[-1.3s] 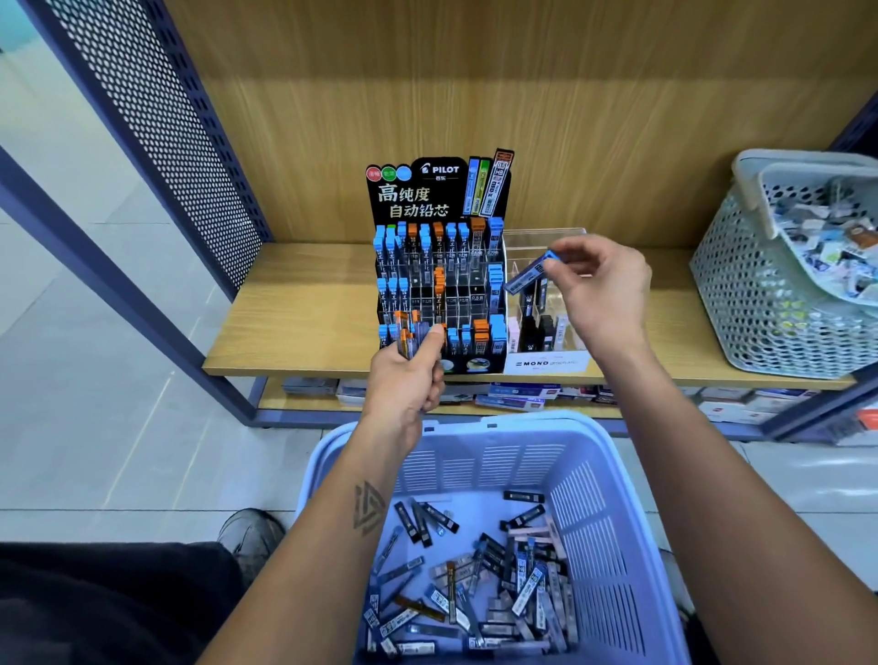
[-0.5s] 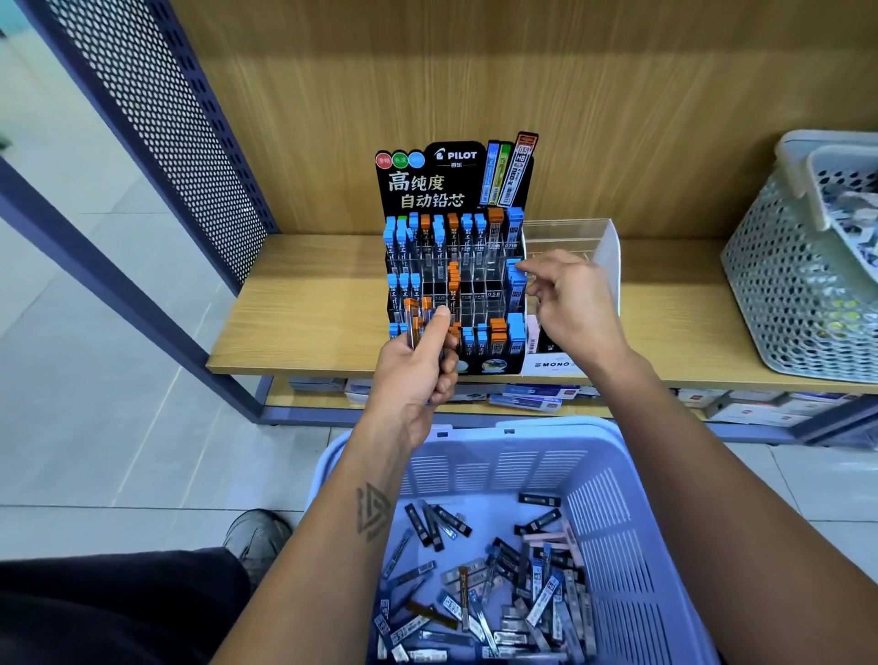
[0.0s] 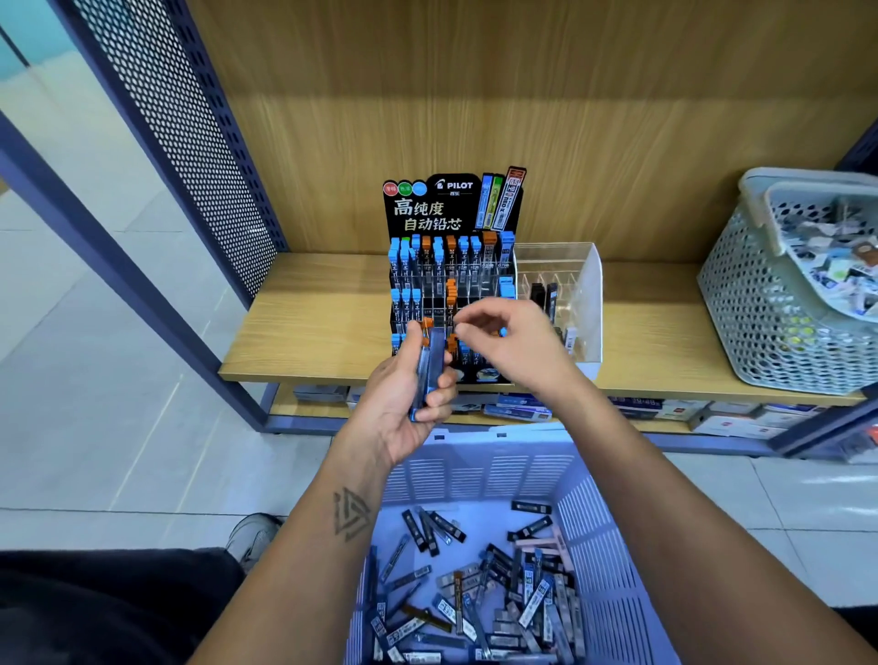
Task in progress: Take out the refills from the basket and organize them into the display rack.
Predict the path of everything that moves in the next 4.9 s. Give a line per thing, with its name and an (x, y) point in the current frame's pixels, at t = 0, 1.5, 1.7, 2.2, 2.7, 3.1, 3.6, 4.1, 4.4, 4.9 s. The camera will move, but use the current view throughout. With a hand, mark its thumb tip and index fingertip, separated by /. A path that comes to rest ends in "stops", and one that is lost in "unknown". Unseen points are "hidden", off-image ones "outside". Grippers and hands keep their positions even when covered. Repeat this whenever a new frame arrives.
bunch of orange and blue capped refills: (427, 359) (406, 325) (413, 324) (411, 325) (413, 325) (412, 327) (412, 327) (412, 328) (413, 330) (439, 352)
wide blue-capped refill case: (435, 359) (529, 310) (542, 262) (513, 298) (520, 254) (519, 263) (510, 275) (508, 280) stops
left hand: (420, 321)/(448, 361) (444, 328)/(426, 347) (451, 327)/(433, 346) (448, 330)/(430, 346) (449, 330)/(430, 346) (448, 331)/(429, 346) (448, 332)/(428, 347) (448, 333)/(428, 351) (451, 331)/(435, 341) (443, 326)/(461, 370)
right hand: (464, 330)/(457, 328) (525, 291)/(527, 276) (541, 249)/(548, 234) (514, 287)/(513, 273) (528, 248)/(528, 232) (524, 256)/(523, 240) (515, 268)/(512, 252) (514, 272)/(510, 258) (536, 279)/(518, 260) (453, 366)/(451, 364)

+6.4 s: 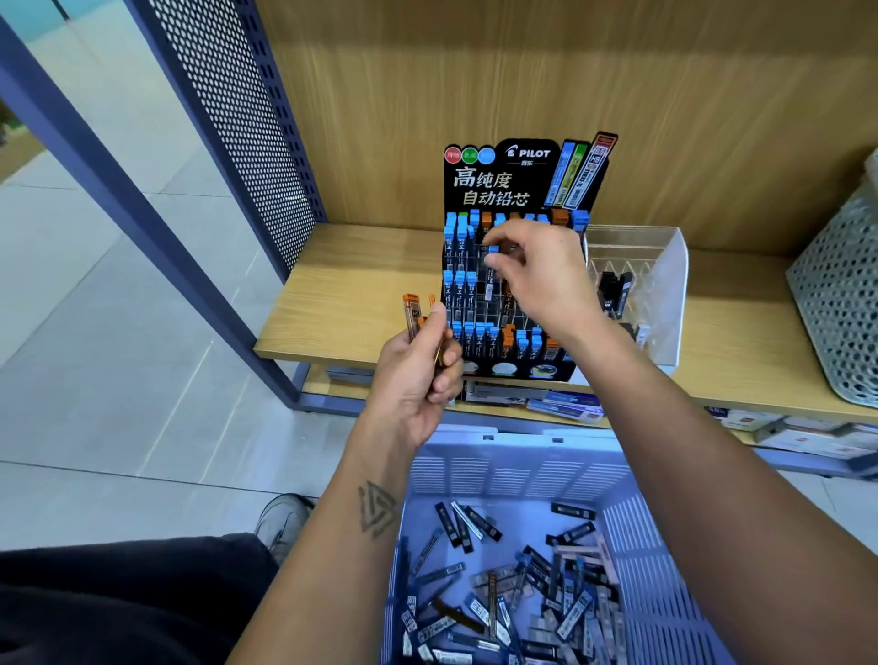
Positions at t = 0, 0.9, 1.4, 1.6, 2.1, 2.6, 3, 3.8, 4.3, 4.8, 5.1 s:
bunch of orange and blue capped refills: (418, 321) (425, 327) (436, 319) (460, 326) (453, 328) (430, 321) (447, 321) (449, 330) stops
slim orange-capped refill tube: hidden hidden (462, 341) (482, 348) (502, 333) (534, 311) (527, 272) (531, 304) (515, 307) (509, 321) (507, 330)
left hand: (448, 310)/(445, 339) (447, 314)/(441, 343) (463, 313)/(468, 331) (483, 314)/(498, 337) (481, 323)/(480, 346) (456, 316)/(469, 337) (470, 316)/(483, 340) (471, 329)/(479, 353) stops
right hand: (491, 254)/(488, 236) (481, 264)/(481, 255) (474, 317)/(474, 314) (485, 335)/(487, 328) (527, 314)/(527, 303) (558, 286)/(557, 279) (554, 246)/(551, 238) (552, 270)/(546, 268) (525, 290)/(520, 287) (523, 309)/(506, 297) (539, 327)/(507, 311)

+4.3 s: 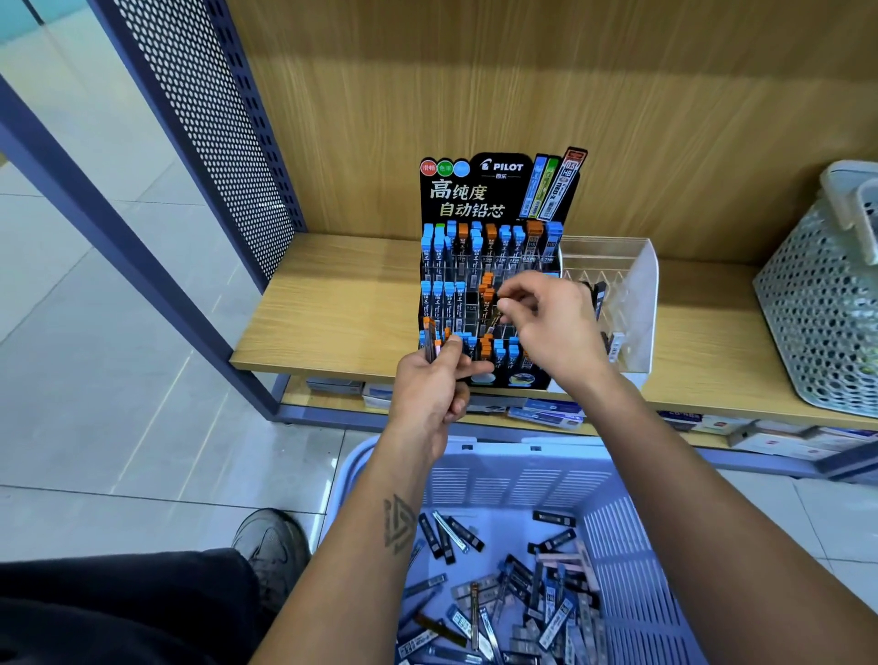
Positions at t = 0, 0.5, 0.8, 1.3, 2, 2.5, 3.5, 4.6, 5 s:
bunch of orange and blue capped refills: (434, 340) (431, 339) (433, 338) (452, 353) (437, 335) (419, 322) (438, 319) hidden hidden
slim orange-capped refill tube: (492, 317) (487, 331) (485, 339) hidden hidden hidden hidden hidden hidden
slim orange-capped refill tube: hidden hidden hidden (462, 362) (471, 338) (468, 223) (463, 233) stops
wide orange-capped refill case: hidden hidden hidden hidden hidden hidden (446, 325) (567, 299) (541, 310)
wide orange-capped refill case: hidden hidden hidden hidden hidden hidden (426, 306) (448, 309) (459, 314)
left hand: (454, 341)/(460, 364) (452, 339)/(459, 362) (454, 336)/(461, 360) (475, 342)/(494, 367) (463, 335)/(479, 352) (427, 305)/(454, 314) (453, 315)/(475, 318) (473, 332)/(491, 327) (479, 335)/(500, 334)
right hand: (501, 300)/(497, 297) (501, 318)/(484, 307) (516, 337)/(485, 321) (477, 332)/(468, 329) (493, 314)/(493, 298) (482, 200)/(478, 188) (476, 217)/(468, 213) (584, 282)/(581, 267) (554, 297)/(546, 284)

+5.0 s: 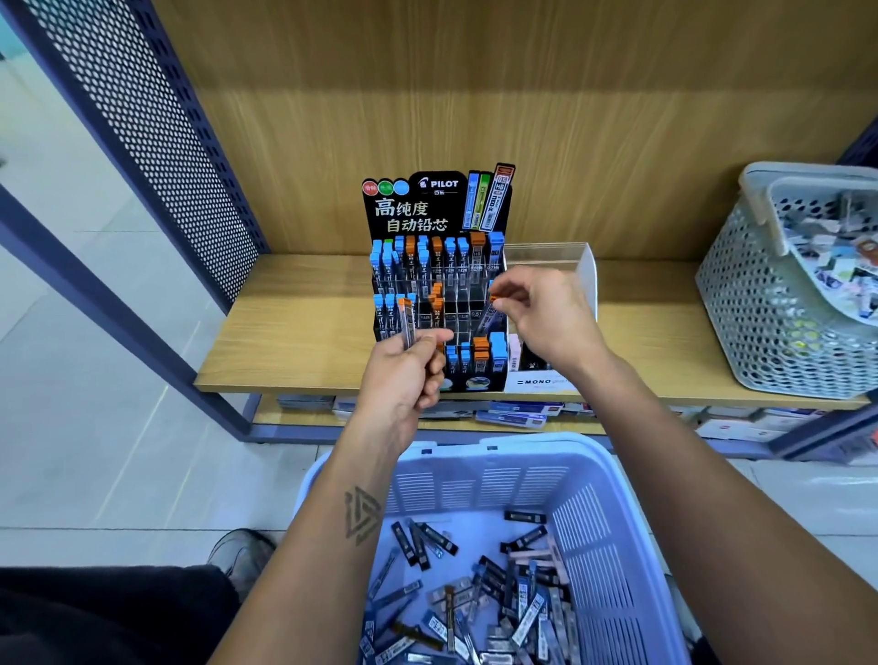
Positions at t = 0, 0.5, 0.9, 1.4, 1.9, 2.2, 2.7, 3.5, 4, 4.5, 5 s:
wide orange-capped refill case: (407, 324) (411, 325) (454, 345) (483, 325) (491, 310) (486, 305) (480, 323) (477, 334) stops
left hand: (428, 342)/(448, 340) (432, 343)/(452, 344) (476, 367)/(494, 379) (459, 348)/(468, 348) (491, 377)/(470, 329) (485, 374)/(471, 328) (476, 379)/(471, 327) (475, 379)/(470, 326) (447, 385)/(456, 354) (445, 541)/(444, 532) (479, 627)/(460, 568)
right hand: (496, 302)/(489, 291) (493, 311)/(481, 307) (459, 330)/(454, 317) (505, 306)/(504, 292) (498, 291)/(492, 278) (495, 286)/(491, 275) (483, 304)/(476, 293) (482, 313)/(472, 307) (494, 355)/(482, 347) (507, 531)/(495, 524) (522, 608)/(543, 581)

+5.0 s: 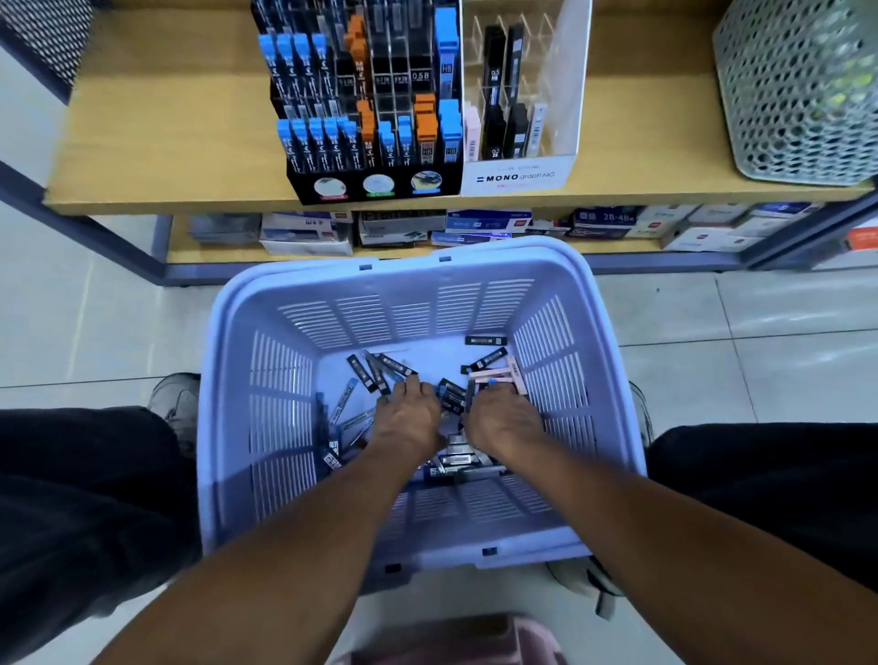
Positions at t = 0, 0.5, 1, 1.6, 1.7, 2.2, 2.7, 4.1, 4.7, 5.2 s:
bunch of assorted refill cases: hidden hidden hidden hidden hidden hidden (406, 367) (430, 198) (412, 166) (421, 176)
white refill case: hidden hidden hidden hidden hidden hidden hidden (501, 163) (514, 113) (514, 68)
left hand: (441, 437)/(421, 391) (423, 429)/(418, 396) (424, 412)/(410, 397) (474, 447)/(436, 401) (462, 447)/(438, 402) (426, 435)/(417, 402) (417, 387)/(410, 388) (479, 159)/(462, 163) (441, 118)/(440, 131) (456, 141)/(454, 147)
right hand: (481, 417)/(502, 395) (458, 417)/(491, 378) (461, 419)/(460, 369) (488, 374)/(487, 391) (491, 379)/(503, 388) (456, 404)/(481, 371) (482, 386)/(478, 362) (487, 126)/(465, 150) (493, 122)/(476, 116) (499, 105)/(504, 69)

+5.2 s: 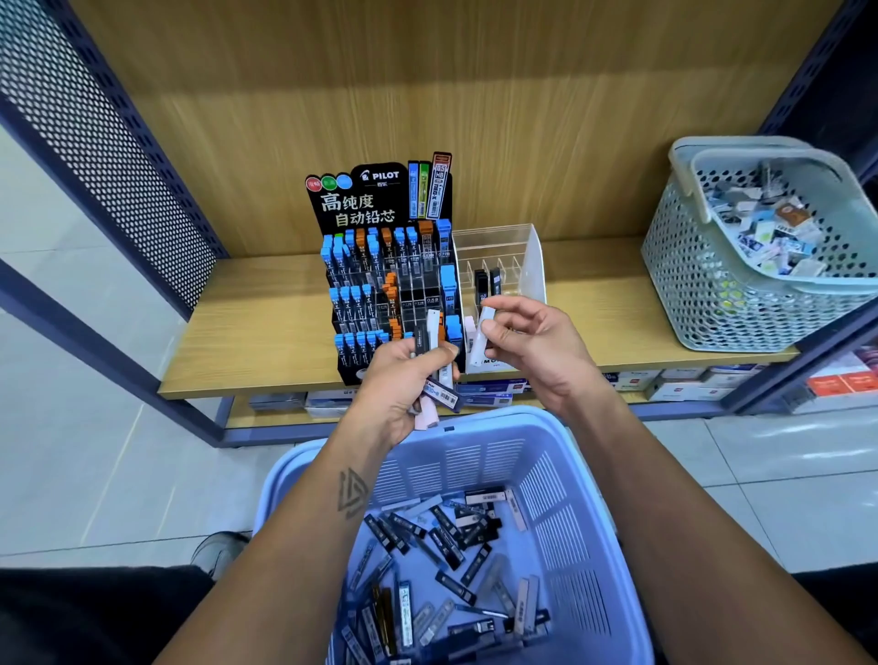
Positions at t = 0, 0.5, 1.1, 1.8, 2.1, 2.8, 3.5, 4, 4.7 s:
bunch of assorted refill cases: (432, 373) (424, 366) (454, 359) (443, 366) (450, 368) (424, 354) (444, 361) (461, 355) (461, 373)
white refill case: (481, 335) (455, 351) (502, 338) (529, 326) (521, 324) stops
white refill case: hidden hidden hidden hidden hidden (449, 352) (470, 359) (529, 317) (521, 321)
left hand: (455, 351)/(454, 353) (453, 347)/(449, 345) (479, 345)/(477, 344) (464, 349)/(462, 349) (467, 355)/(468, 354) (446, 330)/(439, 329) (471, 345)/(465, 342) (481, 345)/(480, 344) (479, 362)/(480, 360)
right hand: (482, 330)/(484, 307) (483, 370)/(469, 352) (503, 319)/(502, 310) (526, 319)/(526, 308) (530, 321)/(529, 309) (459, 376)/(461, 363) (472, 337)/(470, 328) (536, 301)/(538, 290) (524, 323)/(520, 318)

